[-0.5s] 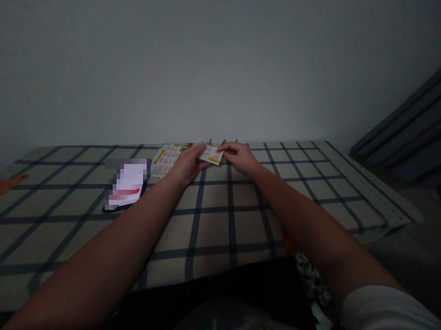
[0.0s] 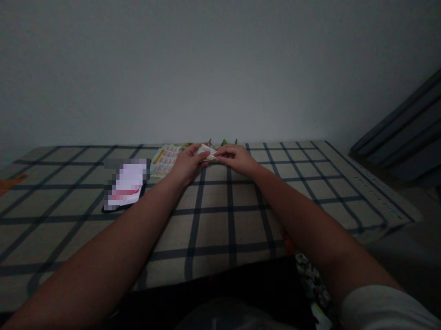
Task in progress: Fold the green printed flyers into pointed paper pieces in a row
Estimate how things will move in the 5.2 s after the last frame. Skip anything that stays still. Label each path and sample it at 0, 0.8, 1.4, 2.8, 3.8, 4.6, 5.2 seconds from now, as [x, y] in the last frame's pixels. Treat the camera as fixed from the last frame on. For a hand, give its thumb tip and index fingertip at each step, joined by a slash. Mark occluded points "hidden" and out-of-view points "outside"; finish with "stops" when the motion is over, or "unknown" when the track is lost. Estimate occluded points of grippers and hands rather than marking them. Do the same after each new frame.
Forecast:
partly folded green and white printed flyer: [209, 153] [212, 155] [210, 153] [218, 163] [216, 160] [215, 158] [214, 156]
left hand: [212, 153]/[210, 147] [217, 156]/[216, 154] [213, 151]/[211, 151] [220, 159]/[218, 160] [214, 154]/[212, 156] [211, 151]/[211, 154] [210, 150]/[209, 153]

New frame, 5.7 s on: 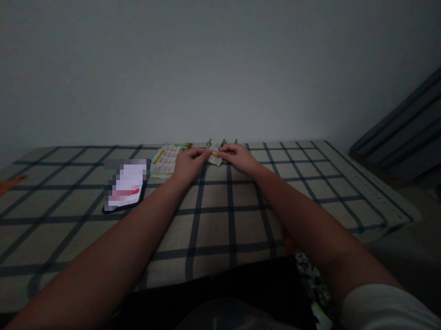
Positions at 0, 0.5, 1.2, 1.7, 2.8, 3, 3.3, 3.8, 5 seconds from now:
left hand: [211, 152]/[212, 154] [215, 150]/[216, 148] [217, 156]/[213, 156] [216, 156]/[213, 155] [216, 155]/[211, 161] [213, 152]/[209, 159] [214, 153]/[208, 159] [214, 154]/[211, 156] [221, 161]/[217, 159]

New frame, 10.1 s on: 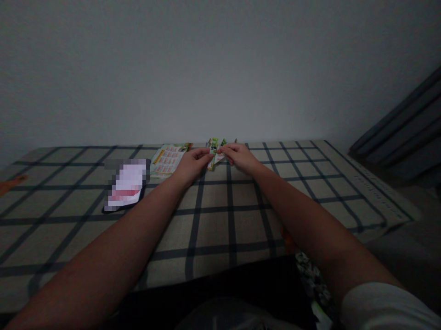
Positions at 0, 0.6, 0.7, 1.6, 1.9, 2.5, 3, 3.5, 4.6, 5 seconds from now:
left hand: [216, 155]/[216, 154] [216, 156]/[215, 154] [216, 156]/[216, 153] [220, 157]/[219, 158] [215, 151]/[214, 154] [210, 148]/[210, 151] [214, 149]/[210, 151] [217, 155]/[214, 159] [211, 146]/[209, 157] [206, 142]/[207, 155]
right hand: [217, 148]/[218, 154] [217, 148]/[221, 150] [216, 148]/[221, 153] [216, 152]/[217, 153] [219, 148]/[219, 149] [221, 143]/[222, 143] [218, 146]/[220, 145] [216, 154]/[216, 153] stops

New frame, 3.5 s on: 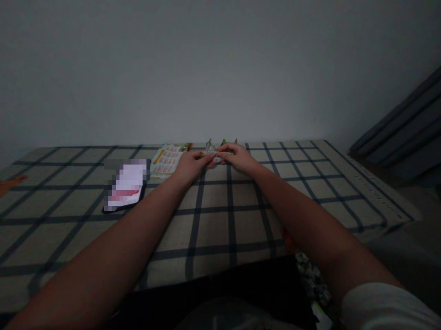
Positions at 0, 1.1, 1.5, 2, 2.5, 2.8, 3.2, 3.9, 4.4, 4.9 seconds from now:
left hand: [217, 155]/[214, 159] [211, 146]/[209, 158] [206, 142]/[207, 155] [212, 149]/[208, 156] [211, 148]/[205, 151] [211, 148]/[201, 147] [213, 151]/[208, 151] [217, 156]/[211, 154] [214, 162]/[210, 149] [210, 163]/[211, 147]
right hand: [216, 154]/[217, 153] [217, 150]/[217, 154] [217, 146]/[217, 152] [218, 144]/[219, 153] [215, 153]/[215, 152] [215, 160]/[217, 155] [216, 163]/[217, 157] [214, 157]/[217, 157] [215, 163]/[212, 157] [214, 164]/[209, 156]

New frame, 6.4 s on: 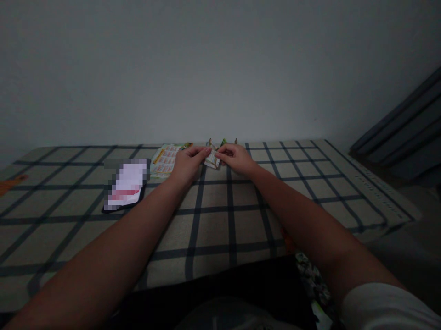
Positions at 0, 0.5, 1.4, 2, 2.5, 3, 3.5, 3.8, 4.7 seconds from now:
partly folded green and white printed flyer: [213, 159] [215, 152] stops
left hand: [212, 149]/[211, 152] [214, 149]/[213, 151] [216, 153]/[214, 158] [219, 156]/[217, 159] [216, 154]/[211, 164] [218, 154]/[214, 160] [219, 156]/[216, 158] [221, 158]/[217, 157] [214, 150]/[214, 154]

